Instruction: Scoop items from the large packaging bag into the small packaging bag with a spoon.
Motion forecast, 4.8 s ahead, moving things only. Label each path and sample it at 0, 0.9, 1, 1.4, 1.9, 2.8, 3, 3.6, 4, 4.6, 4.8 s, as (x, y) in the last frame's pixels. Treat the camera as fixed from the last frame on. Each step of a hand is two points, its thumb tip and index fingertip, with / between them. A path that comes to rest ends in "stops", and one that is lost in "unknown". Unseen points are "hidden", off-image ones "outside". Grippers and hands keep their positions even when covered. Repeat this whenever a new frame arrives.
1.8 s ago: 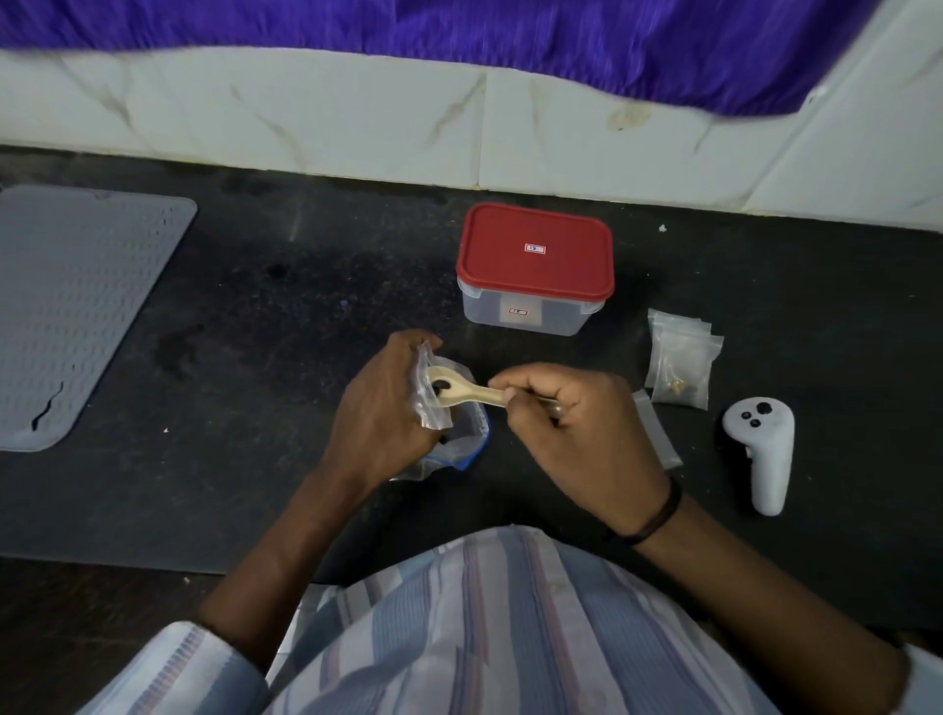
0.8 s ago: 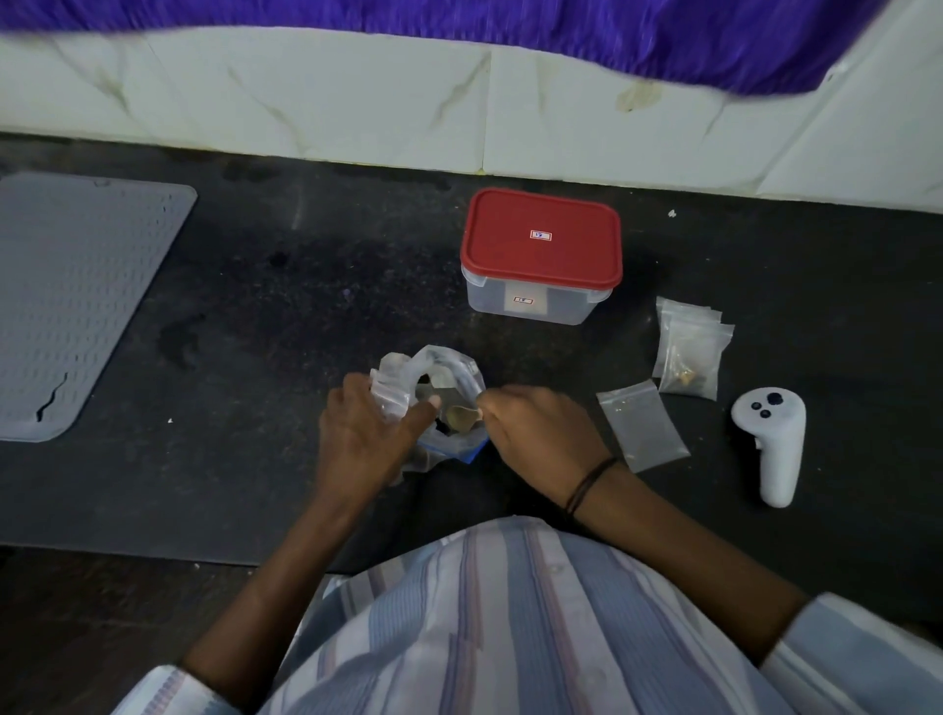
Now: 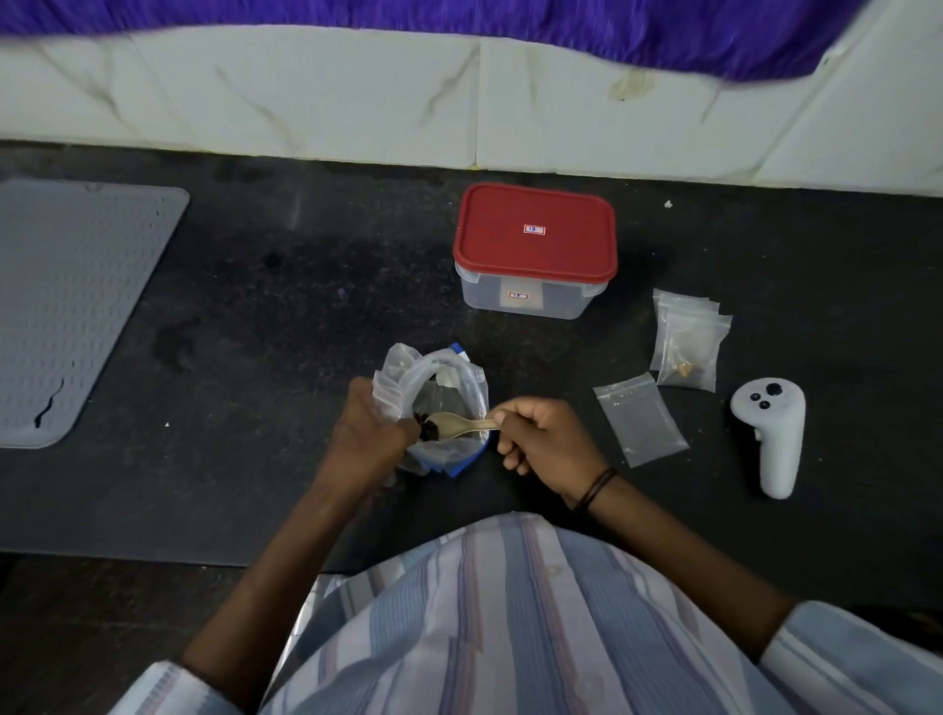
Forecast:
wooden spoon: (474, 425) (481, 370) (474, 379) (432, 404) (479, 374) (476, 435) (475, 434) (495, 428) (484, 382) (452, 421) (426, 410)
large clear bag with blue zipper: (439, 411) (453, 418) (453, 418) (453, 418) (453, 418) (442, 414) (439, 414) (441, 415) (413, 397) stops
small clear zip bag: (389, 395) (408, 390) (411, 389) (426, 398) (393, 382) (376, 397) (372, 398) (379, 395) (381, 394) (426, 412) (421, 407)
left hand: (416, 422)/(390, 382) (425, 394)/(407, 363) (423, 391)/(410, 363) (454, 402)/(430, 368) (413, 384)/(384, 367) (403, 415)/(389, 387) (406, 425)/(393, 394) (420, 414)/(398, 388) (421, 396)/(388, 377) (455, 413)/(425, 376) (451, 415)/(428, 372)
right hand: (500, 415)/(484, 423) (530, 350)/(507, 360) (520, 357)/(499, 370) (471, 407)/(461, 407) (517, 370)/(508, 364) (487, 426)/(477, 437) (494, 427)/(481, 432) (524, 426)/(509, 431) (532, 374)/(511, 378) (474, 411)/(462, 413) (484, 420)/(454, 408)

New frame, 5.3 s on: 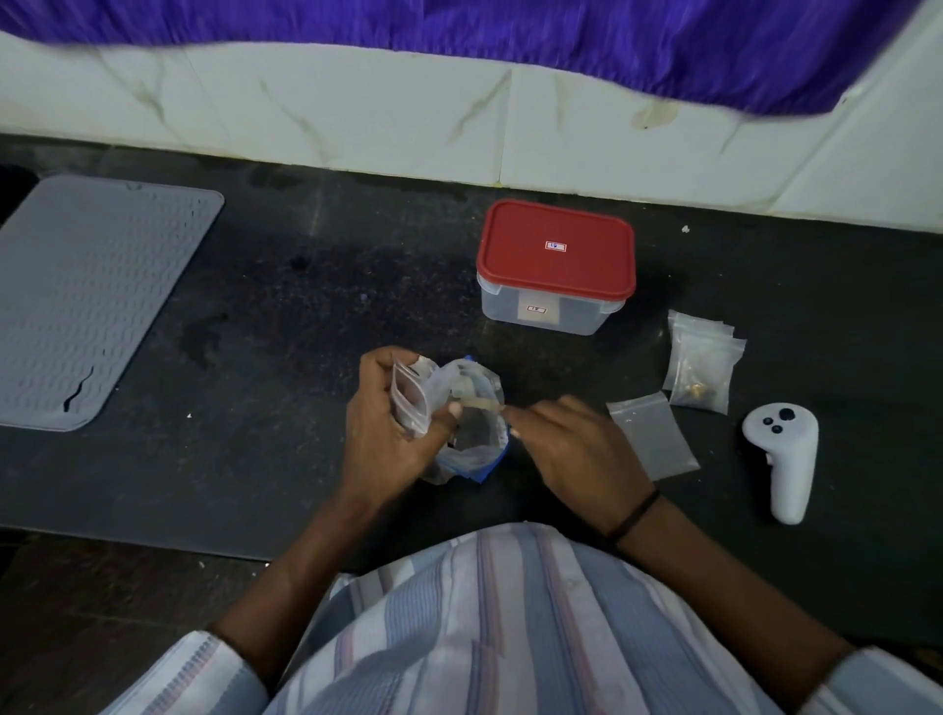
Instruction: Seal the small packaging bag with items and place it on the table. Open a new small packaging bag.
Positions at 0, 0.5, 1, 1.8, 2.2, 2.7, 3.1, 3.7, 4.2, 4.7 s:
wooden spoon: (489, 405) (532, 425) stops
small clear zip bag: (411, 400) (521, 370) (653, 380) (691, 379) (699, 385) stops
small clear zip bag: (654, 435) (654, 435) (654, 435) (654, 435) (667, 424) (654, 427) (607, 416) (604, 406) (527, 393) (413, 342)
left hand: (459, 405)/(421, 368) (553, 369)/(501, 329) (661, 366)/(661, 350) (695, 346)/(678, 354) (636, 403)/(625, 395) (621, 418)/(612, 425) (578, 405)/(595, 415) (573, 437)/(564, 418) (557, 430)/(545, 351) (434, 348)/(409, 340)
right hand: (531, 432)/(507, 412) (528, 389)/(531, 379) (702, 361)/(675, 370) (724, 353)/(730, 355) (660, 417)/(668, 424) (631, 440)/(618, 408) (593, 416)/(588, 410) (582, 408)/(576, 419) (524, 403)/(508, 401) (511, 483)/(518, 424)

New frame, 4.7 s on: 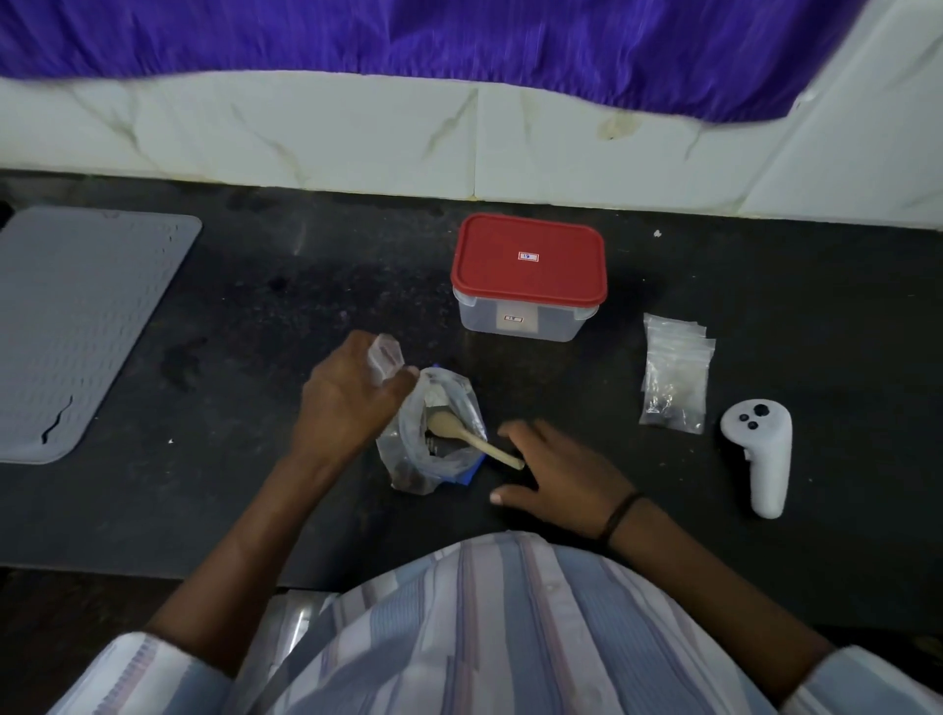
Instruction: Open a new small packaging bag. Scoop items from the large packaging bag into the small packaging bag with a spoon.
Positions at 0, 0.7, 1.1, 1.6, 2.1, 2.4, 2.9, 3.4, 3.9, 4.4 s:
wooden spoon: (474, 439) (445, 418) (456, 422) (474, 434) (473, 437) (471, 444) (475, 439) (493, 432) (529, 418) (467, 439)
large clear bag with blue zipper: (432, 432) (429, 433) (437, 428) (446, 426) (447, 414) (453, 412) (452, 426) (459, 426) (468, 428) (468, 428)
small clear zip bag: (385, 358) (372, 364) (385, 355) (416, 347) (402, 435) (406, 424) (376, 406) (375, 403) (409, 416) (438, 425)
left hand: (411, 362)/(386, 356) (404, 382)/(415, 383) (418, 369)/(415, 357) (448, 364)/(442, 348) (444, 437)/(411, 432) (430, 435)/(404, 420) (397, 423)/(390, 411) (419, 415)/(383, 396) (445, 425)/(416, 389) (468, 437)/(439, 397)
right hand: (493, 492)/(499, 433) (474, 421)/(450, 417) (492, 447)/(467, 436) (490, 427)/(491, 446) (489, 437)/(487, 454) (487, 442)/(489, 464) (501, 439)/(481, 442) (532, 435)/(514, 434) (592, 415)/(568, 420) (492, 439)/(479, 441)

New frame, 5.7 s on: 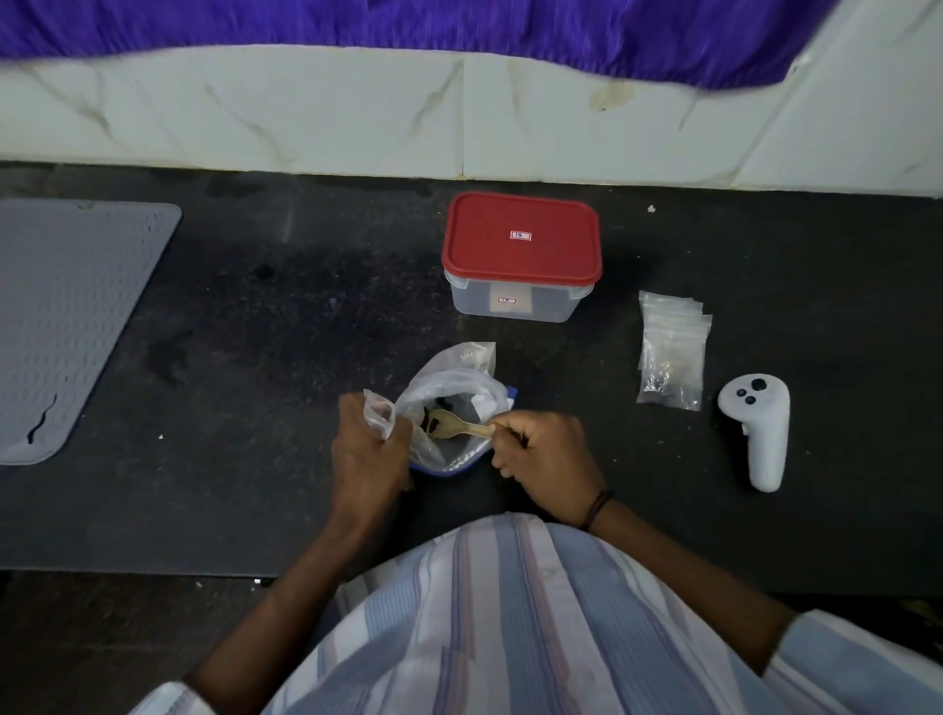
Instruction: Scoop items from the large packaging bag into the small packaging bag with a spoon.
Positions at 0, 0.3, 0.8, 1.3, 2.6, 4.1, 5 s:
wooden spoon: (473, 429) (472, 428) (503, 426) (507, 407) (500, 429) (504, 436) (495, 429)
large clear bag with blue zipper: (452, 413) (452, 414) (459, 420) (464, 422) (464, 422) (448, 421) (423, 405)
small clear zip bag: (379, 416) (375, 416) (379, 416) (413, 423) (402, 429) (357, 407) (441, 414)
left hand: (403, 412)/(385, 408) (397, 416)/(382, 411) (422, 421)/(379, 398) (447, 432)/(416, 400) (452, 436)/(392, 411) (414, 408)/(364, 390) (481, 422)/(455, 396)
right hand: (497, 426)/(484, 441) (502, 426)/(483, 429) (547, 423)/(530, 429) (567, 396)/(541, 402) (516, 435)/(518, 450) (547, 434)/(529, 438) (525, 416)/(500, 419)

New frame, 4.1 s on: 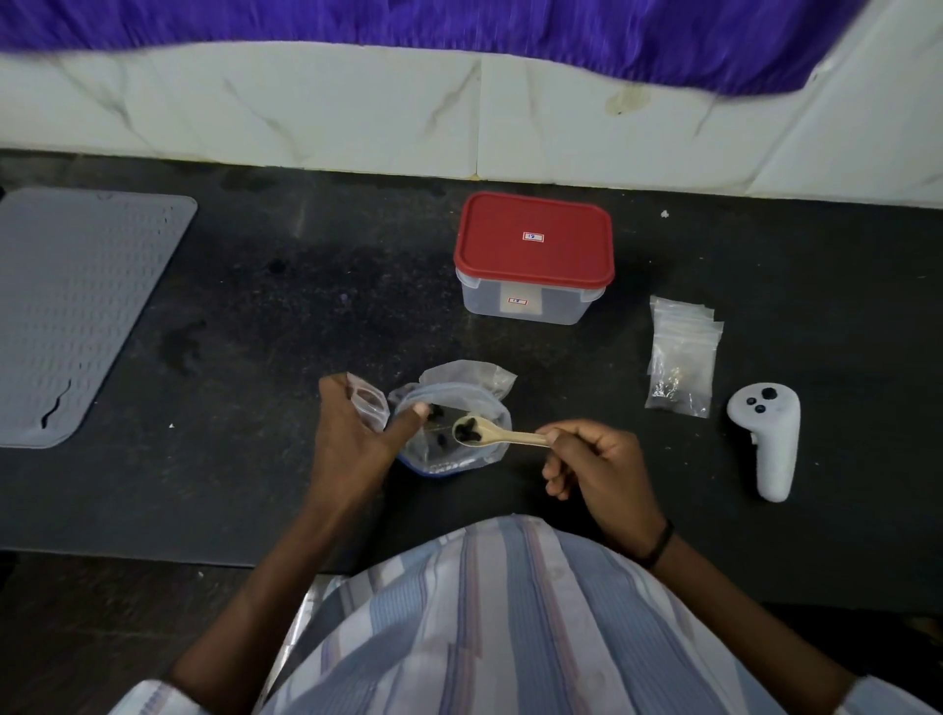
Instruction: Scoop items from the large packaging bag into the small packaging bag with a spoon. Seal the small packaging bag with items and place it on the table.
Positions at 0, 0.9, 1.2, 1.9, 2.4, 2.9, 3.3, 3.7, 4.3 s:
wooden spoon: (511, 436) (505, 427) (487, 404) (503, 424) (515, 438) stops
large clear bag with blue zipper: (455, 420) (430, 403) stops
small clear zip bag: (367, 402) (454, 408) (447, 401) (419, 383) (519, 363) (621, 388) (676, 386) (673, 381) (679, 372)
left hand: (422, 405)/(373, 386) (489, 421)/(465, 394) (484, 414)/(442, 367) (470, 385)/(405, 347) (550, 385)/(505, 329) (624, 329)/(619, 355) (677, 349)/(673, 359) (672, 340)/(657, 349) (621, 340)/(630, 348)
right hand: (555, 436)/(536, 439) (535, 416)/(510, 419) (540, 407)/(514, 391) (491, 461)/(480, 429) (544, 354)/(536, 359) (668, 346)/(650, 363) (736, 348)/(716, 371) (715, 348)/(708, 364) (635, 357)/(628, 353)

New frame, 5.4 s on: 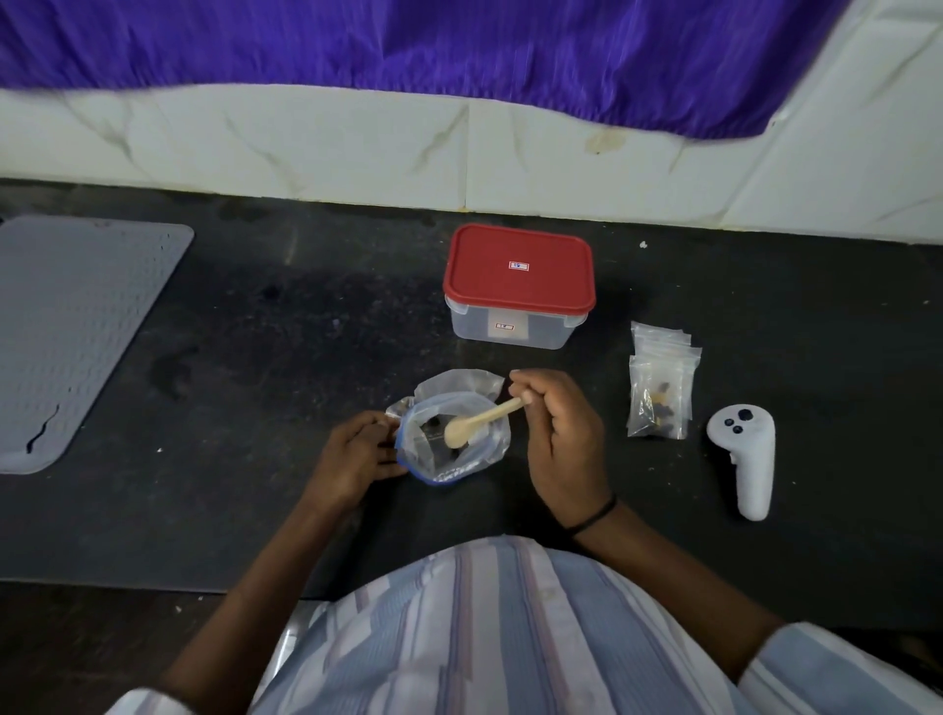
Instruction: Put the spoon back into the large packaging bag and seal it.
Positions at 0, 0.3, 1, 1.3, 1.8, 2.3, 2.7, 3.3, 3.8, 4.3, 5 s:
wooden spoon: (489, 414) hidden hidden hidden hidden (575, 465) (573, 453) (625, 493) hidden hidden (563, 501)
large clear bag with blue zipper: (452, 429) (462, 427) (463, 405) (474, 412) (457, 433) (457, 426) (473, 400) (424, 430) (433, 431) (440, 431) (422, 462)
left hand: (384, 427)/(404, 433) (410, 411)/(420, 425) (393, 418)/(397, 432) (398, 422)/(397, 438) (377, 397)/(384, 406) (371, 385)/(382, 404) (396, 399)/(417, 401) (347, 395)/(349, 408) (360, 403)/(357, 409) (349, 412)/(341, 414) (447, 452)/(436, 418)
right hand: (530, 390)/(516, 374) (489, 420)/(466, 410) (506, 401)/(501, 398) (529, 390)/(549, 423) (503, 432)/(476, 394) (510, 364)/(517, 397) (545, 379)/(535, 375) (551, 390)/(557, 395) (498, 440)/(502, 450) (541, 416)/(536, 420) (492, 411)/(486, 452)

